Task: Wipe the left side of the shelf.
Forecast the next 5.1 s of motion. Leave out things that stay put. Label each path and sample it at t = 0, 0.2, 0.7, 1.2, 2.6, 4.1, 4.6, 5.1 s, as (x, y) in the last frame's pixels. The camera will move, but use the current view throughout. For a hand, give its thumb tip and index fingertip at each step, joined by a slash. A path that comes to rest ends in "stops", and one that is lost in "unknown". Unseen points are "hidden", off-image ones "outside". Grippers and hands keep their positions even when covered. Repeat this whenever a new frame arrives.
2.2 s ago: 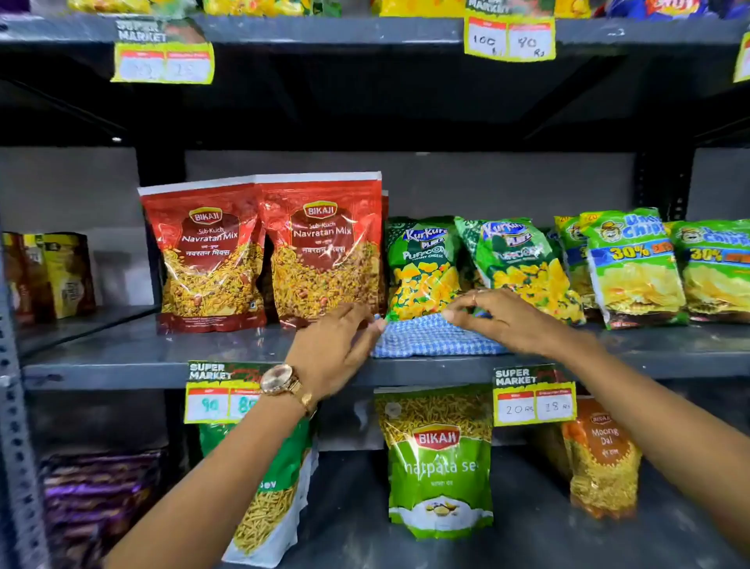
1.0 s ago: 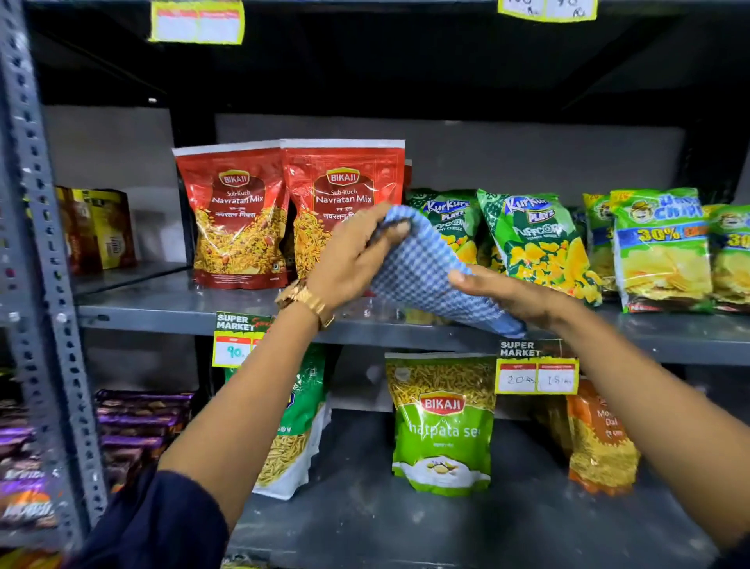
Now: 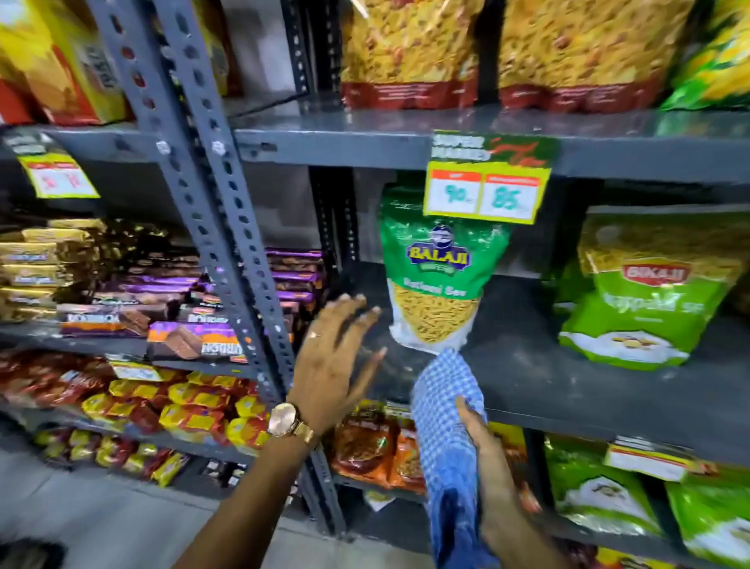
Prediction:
blue checkered rag: (449, 440) (384, 401) (354, 326) (371, 294) (356, 312) (358, 322) (355, 376) (351, 373)
left hand: (382, 346)/(374, 308) (305, 279)/(263, 240) (289, 265)/(258, 226) (298, 264)/(260, 226) (293, 267)/(256, 229) (293, 267)/(259, 229) (289, 265)/(257, 229) (285, 266)/(255, 229)
right hand: (448, 397)/(428, 404) (390, 355)/(405, 341) (348, 295)/(369, 304) (366, 284)/(372, 285) (340, 302)/(344, 302) (343, 306)/(340, 305) (355, 370)/(331, 355) (349, 368)/(314, 361)

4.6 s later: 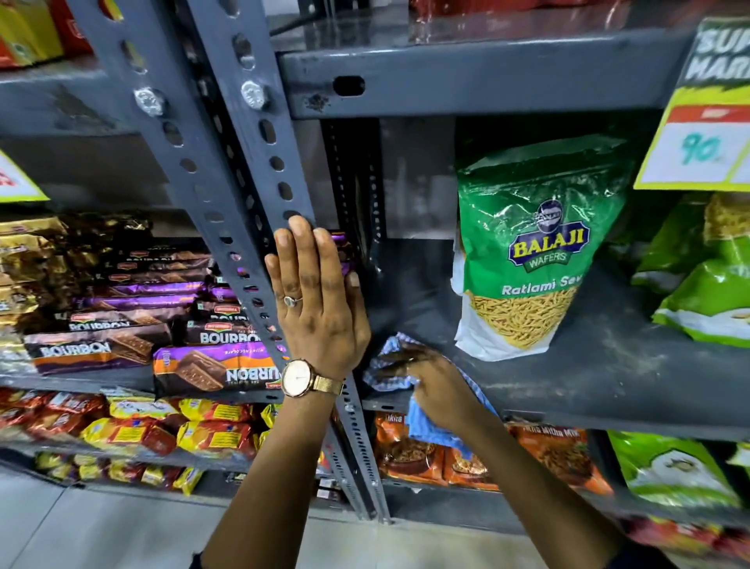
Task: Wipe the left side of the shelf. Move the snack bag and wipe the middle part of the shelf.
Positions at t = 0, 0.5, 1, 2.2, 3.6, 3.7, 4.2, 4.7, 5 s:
blue checkered rag: (428, 393) (421, 389) (420, 349) (552, 425) (573, 284) (567, 281) (631, 368) (634, 336) (654, 391)
left hand: (346, 271)/(311, 229) (341, 273)/(310, 229) (340, 271)/(309, 226) (525, 341)/(453, 276) (448, 338)/(417, 317) (451, 340)/(421, 315) (451, 339)/(419, 316) (441, 341)/(415, 319) (448, 339)/(419, 317)
right hand: (428, 387)/(392, 368) (418, 385)/(370, 377) (432, 331)/(407, 306) (566, 425)/(496, 404) (560, 274)/(565, 254) (557, 267)/(551, 248) (623, 358)/(569, 327) (612, 308)/(583, 285) (637, 389)/(585, 371)

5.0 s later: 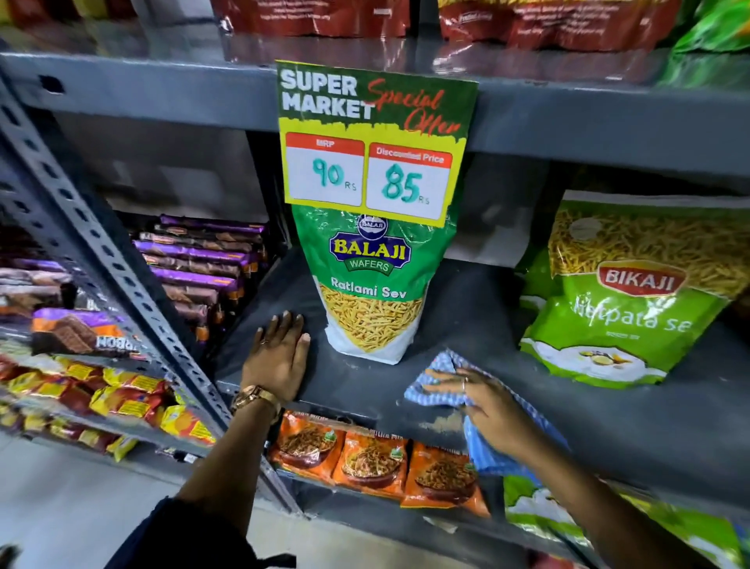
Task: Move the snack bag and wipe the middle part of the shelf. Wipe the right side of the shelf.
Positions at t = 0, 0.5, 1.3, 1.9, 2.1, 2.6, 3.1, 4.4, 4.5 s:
blue checkered rag: (480, 413) (365, 397) (371, 409) (468, 445) (550, 483) (547, 403) (720, 487) (712, 364) (688, 355)
left hand: (304, 337)/(296, 313) (284, 346)/(288, 327) (285, 352)/(290, 323) (288, 354)/(291, 327) (296, 366)/(292, 341) (479, 404)/(483, 385) (508, 390)/(502, 366) (521, 385)/(507, 371) (519, 383)/(507, 370)
right hand: (468, 409)/(423, 385) (368, 385)/(312, 378) (370, 382)/(321, 369) (468, 434)/(410, 402) (550, 476)/(484, 441) (552, 393)/(499, 372) (715, 476)/(633, 459) (712, 349)/(704, 342) (696, 325)/(690, 322)

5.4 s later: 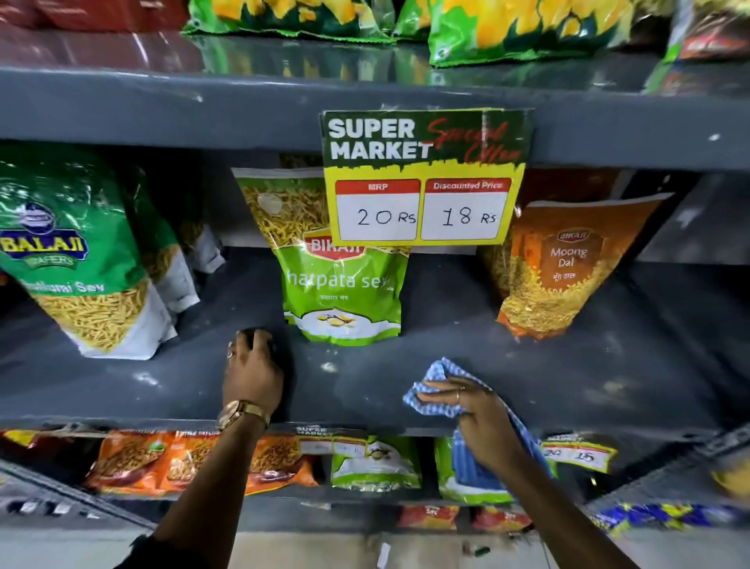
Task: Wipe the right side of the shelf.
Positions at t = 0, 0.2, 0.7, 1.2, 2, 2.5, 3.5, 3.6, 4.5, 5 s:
blue checkered rag: (471, 422) (437, 411) (444, 403) (396, 417) (471, 332) (505, 436) (679, 470) (704, 429) (622, 342) (587, 285)
left hand: (264, 360)/(266, 343) (266, 356)/(265, 345) (266, 354)/(265, 343) (269, 359)/(265, 345) (341, 387)/(353, 366) (342, 388)/(353, 365) (503, 420)/(510, 405) (514, 391)/(517, 375) (463, 338)/(439, 309) (464, 337)/(441, 307)
right hand: (464, 420)/(418, 397) (431, 396)/(383, 375) (434, 396)/(391, 375) (382, 416)/(346, 392) (466, 320)/(460, 300) (503, 435)/(450, 415) (677, 406)/(658, 386) (728, 384)/(711, 367) (619, 323)/(600, 304) (580, 263)/(572, 266)

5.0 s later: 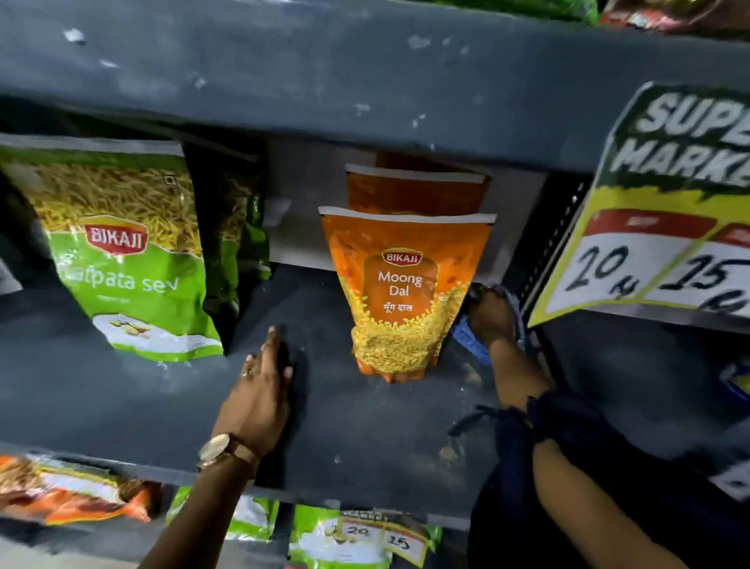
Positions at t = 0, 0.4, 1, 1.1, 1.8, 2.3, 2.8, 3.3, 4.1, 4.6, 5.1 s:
blue checkered rag: (483, 325) (479, 342) (495, 456) (500, 493) (445, 473) (362, 459) (392, 513) (522, 541) outside (349, 477) (172, 544)
left hand: (288, 368)/(271, 329) (288, 369)/(275, 333) (287, 372)/(279, 341) (287, 372)/(280, 343) (284, 372)/(289, 356) (272, 368)/(285, 360) (272, 367)/(286, 358) (276, 370)/(289, 360) (256, 382)/(275, 372) (104, 413)/(133, 381) (100, 413)/(136, 377)
right hand: (475, 299)/(473, 302) (466, 325)/(453, 317) (494, 445)/(446, 400) (499, 480)/(442, 432) (412, 431)/(413, 382) (365, 433)/(319, 396) (395, 511)/(321, 498) (521, 480)/(505, 437) outside/(255, 558) (321, 472)/(316, 420) (151, 476)/(165, 445)

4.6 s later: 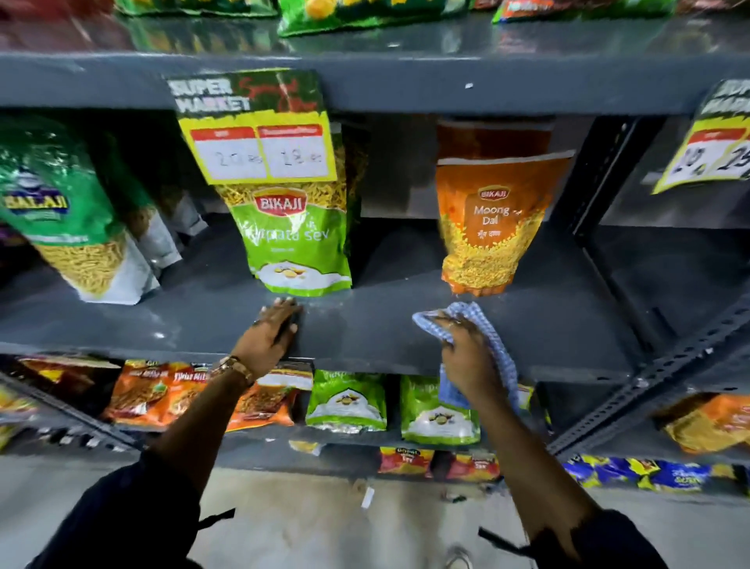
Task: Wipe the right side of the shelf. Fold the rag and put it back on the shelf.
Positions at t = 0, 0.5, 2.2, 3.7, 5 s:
blue checkered rag: (471, 352) (382, 387) (134, 362) (198, 345) (80, 301)
left hand: (293, 328)/(297, 310) (287, 330)/(297, 308) (113, 292)/(100, 316) (185, 362)/(203, 317) outside
right hand: (451, 351)/(438, 320) (358, 351)/(356, 336) (128, 389)/(159, 362) (174, 324)/(192, 314) (198, 321)/(197, 358)

